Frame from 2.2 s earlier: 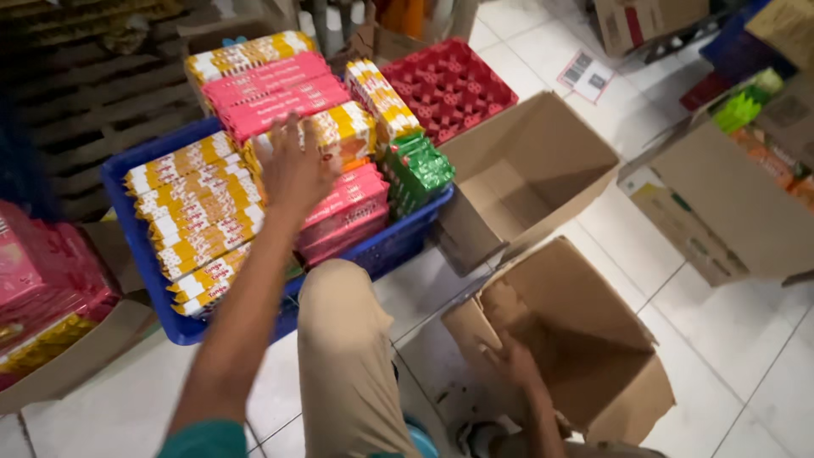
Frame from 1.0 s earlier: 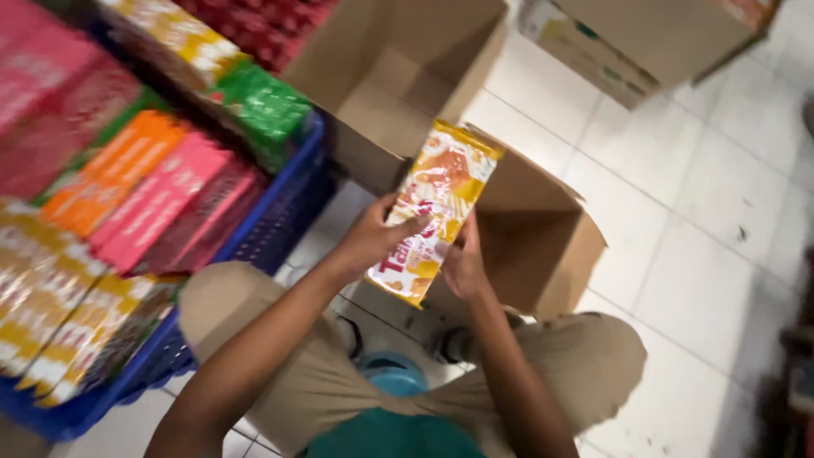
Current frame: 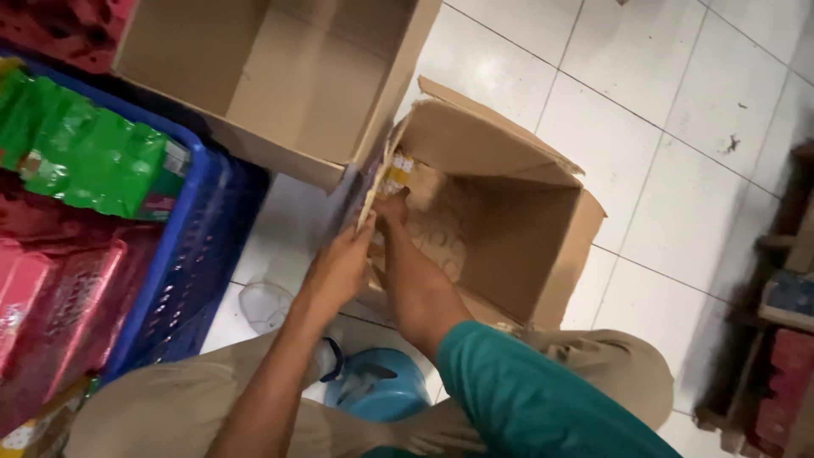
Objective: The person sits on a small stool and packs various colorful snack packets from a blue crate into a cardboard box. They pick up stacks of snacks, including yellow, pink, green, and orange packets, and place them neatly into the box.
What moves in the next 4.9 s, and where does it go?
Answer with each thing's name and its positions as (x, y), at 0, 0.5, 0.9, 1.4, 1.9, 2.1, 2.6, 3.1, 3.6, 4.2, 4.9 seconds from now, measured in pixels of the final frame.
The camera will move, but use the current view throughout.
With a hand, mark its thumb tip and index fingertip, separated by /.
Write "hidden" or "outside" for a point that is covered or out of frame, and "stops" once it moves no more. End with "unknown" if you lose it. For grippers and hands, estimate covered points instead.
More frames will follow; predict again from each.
open cardboard box with torn flaps: (477, 214) (479, 230) (460, 283) (455, 273) (442, 241) (446, 245) (468, 323) (476, 230) (468, 194) (471, 205) (468, 204)
stack of yellow wafer packets: (396, 181) (384, 197) (372, 192) stops
stack of pink wafer packets: outside outside outside outside outside outside (256, 242) (451, 198) (409, 197) (407, 191) (395, 197)
left hand: (369, 263)/(373, 216) (361, 260)/(372, 216) (344, 271)/(354, 248) outside outside outside (220, 398)/(132, 283) (374, 260)/(357, 195) (365, 246)/(367, 205) (375, 258)/(376, 208) (369, 250)/(359, 215)
right hand: (405, 174)/(403, 199) (382, 190)/(398, 179) (382, 304)/(380, 257) (350, 329)/(319, 310) (356, 311)/(331, 287) (354, 312)/(328, 291) (377, 375)/(386, 246) (444, 208)/(470, 190) (393, 192)/(435, 184) (376, 196)/(409, 196) (425, 289)/(436, 281)

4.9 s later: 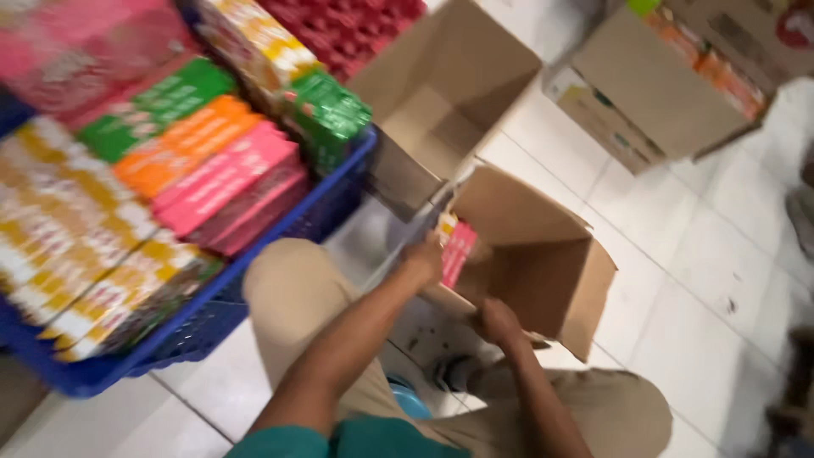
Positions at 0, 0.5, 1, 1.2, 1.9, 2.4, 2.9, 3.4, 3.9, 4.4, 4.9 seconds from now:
open cardboard box with torn flaps: (515, 261) (512, 266) (509, 242) (507, 238) (503, 242) (516, 260) (516, 260) (518, 254) (528, 243) (520, 249) (523, 250)
stack of pink wafer packets: (89, 45) (89, 45) (89, 45) (102, 23) (113, 27) (347, 95) (516, 216) (502, 264) (489, 256) (475, 269) (478, 248)
left hand: (434, 269)/(433, 245) (426, 275)/(423, 265) (160, 79)/(151, 45) (134, 55)/outside (149, 52)/outside (342, 126)/(310, 61) (483, 224)/(474, 198) (445, 271)/(446, 236) (454, 259)/(457, 227) (449, 265)/(447, 234) (424, 198)/(428, 170)
right hand: (468, 315)/(476, 314) (462, 304)/(443, 278) (430, 288)/(440, 280) (426, 287)/(435, 271) (427, 291)/(432, 273) (448, 237)/(458, 210) (521, 225)/(559, 203) (489, 259)/(525, 247) (471, 245)/(497, 239) (449, 256)/(464, 245) (426, 253)/(427, 249)

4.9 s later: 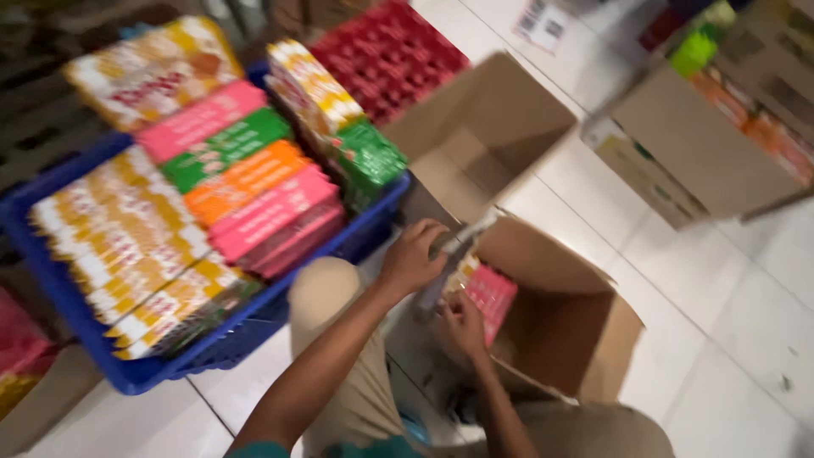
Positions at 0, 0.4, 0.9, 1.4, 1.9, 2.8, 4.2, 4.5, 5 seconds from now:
open cardboard box with torn flaps: (534, 316) (520, 294) (510, 284) (501, 275) (517, 317) (532, 307) (528, 316) stops
stack of yellow wafer packets: (155, 71) (155, 71) (162, 69) (163, 65) (402, 179) (531, 330) (519, 326) stops
left hand: (439, 255)/(446, 229) (240, 117)/(232, 96) (192, 85)/(147, 34) (197, 94)/(154, 33) (388, 200)/(368, 140) (474, 310)/(482, 276) (456, 276)/(454, 261) (402, 187)/(377, 143) (385, 176)/(379, 129)

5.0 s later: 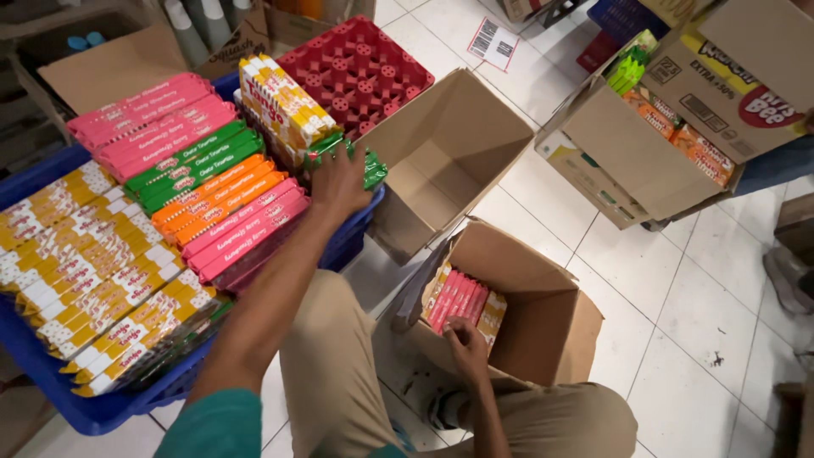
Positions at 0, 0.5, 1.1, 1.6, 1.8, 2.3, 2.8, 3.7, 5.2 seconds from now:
open cardboard box with torn flaps: (499, 312) (499, 312) (499, 312) (507, 312) (514, 310) (522, 306) (524, 307) (510, 324) (523, 313)
stack of green wafer packets: (356, 168) (447, 215) (532, 305) (517, 323) (482, 307) (444, 286) (443, 284) (451, 287) (451, 287)
stack of pink wafer packets: (248, 232) (248, 232) (248, 232) (248, 232) (248, 232) (248, 232) (248, 232) (259, 238) (509, 310)
left hand: (367, 191)/(359, 145) (431, 220)/(465, 189) (516, 363)/(550, 342) (453, 314)/(459, 280) (446, 314)/(460, 271) (447, 310)/(462, 272) (443, 306)/(458, 271) (289, 268)/(264, 218) (466, 303)/(463, 273)
right hand: (447, 327)/(447, 324) (476, 290)/(461, 280) (539, 309)/(538, 290) (506, 318)/(542, 305) (471, 303)/(501, 287) (424, 294)/(452, 273) (437, 288)/(450, 275) (432, 300)/(438, 291) (511, 310)/(546, 292)

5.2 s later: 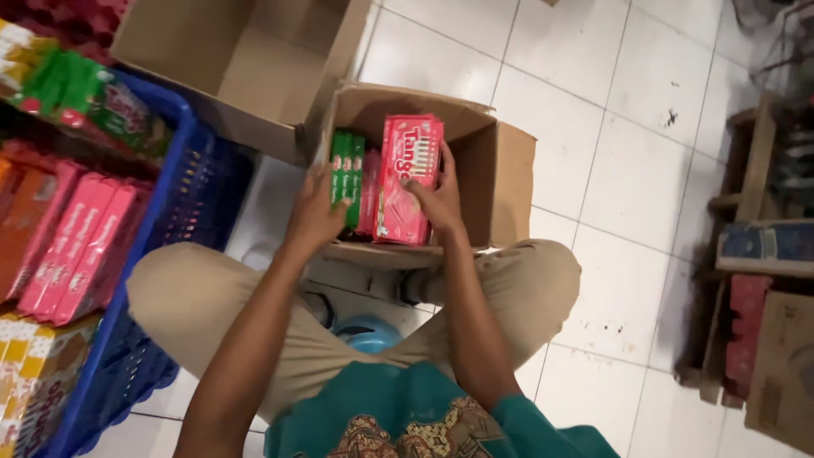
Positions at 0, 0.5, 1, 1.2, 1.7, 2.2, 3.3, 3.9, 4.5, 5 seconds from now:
stack of pink wafer packets: (408, 179) (383, 174) stops
stack of orange wafer packets: (19, 223) (19, 223) (19, 223) (19, 223) (19, 223) outside (361, 165) (425, 176) (416, 170) (412, 176)
left hand: (348, 199)/(333, 164) (342, 211)/(333, 163) (343, 211)/(336, 162) (344, 212)/(336, 162) (224, 233)/(213, 198) (30, 239)/outside (363, 198)/(312, 121) (345, 205)/(341, 167) (352, 204)/(356, 165) (328, 184)/(312, 139)
right hand: (404, 184)/(443, 140) (363, 174)/(386, 146) (361, 177)/(381, 148) (363, 169)/(376, 150) (293, 210)/(287, 205) (232, 267)/(226, 256) (362, 194)/(386, 133) (417, 167)/(454, 138) (400, 164)/(416, 141) (352, 179)/(354, 174)

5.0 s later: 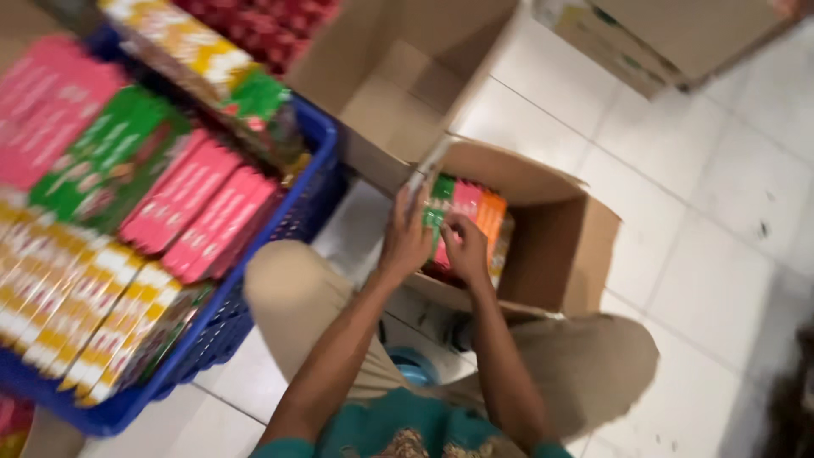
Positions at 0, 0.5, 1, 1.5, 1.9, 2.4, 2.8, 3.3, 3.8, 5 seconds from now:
open cardboard box with torn flaps: (509, 229) (506, 247) (506, 247) (506, 247) (506, 247) (506, 247) (512, 240) (519, 234) (523, 233) (451, 255)
stack of green wafer packets: (104, 155) (120, 151) (129, 150) (119, 138) (320, 171) (536, 227) (552, 236) (522, 242) (522, 245) (451, 275)
left hand: (424, 225)/(426, 185) (155, 156)/(97, 116) (147, 172)/(96, 130) (149, 175)/(74, 122) (333, 212)/(268, 138) (512, 246)/(491, 204) (446, 270)/(438, 243) (449, 273)/(445, 245) (449, 271)/(446, 246) (133, 170)/(107, 143)
right hand: (440, 226)/(443, 222) (325, 289)/(305, 263) (271, 326)/(256, 292) (290, 324)/(281, 273) (379, 283)/(415, 194) (530, 243)/(596, 191) (529, 240)/(567, 217) (500, 240)/(529, 224) (498, 238)/(529, 224) (243, 276)/(239, 272)

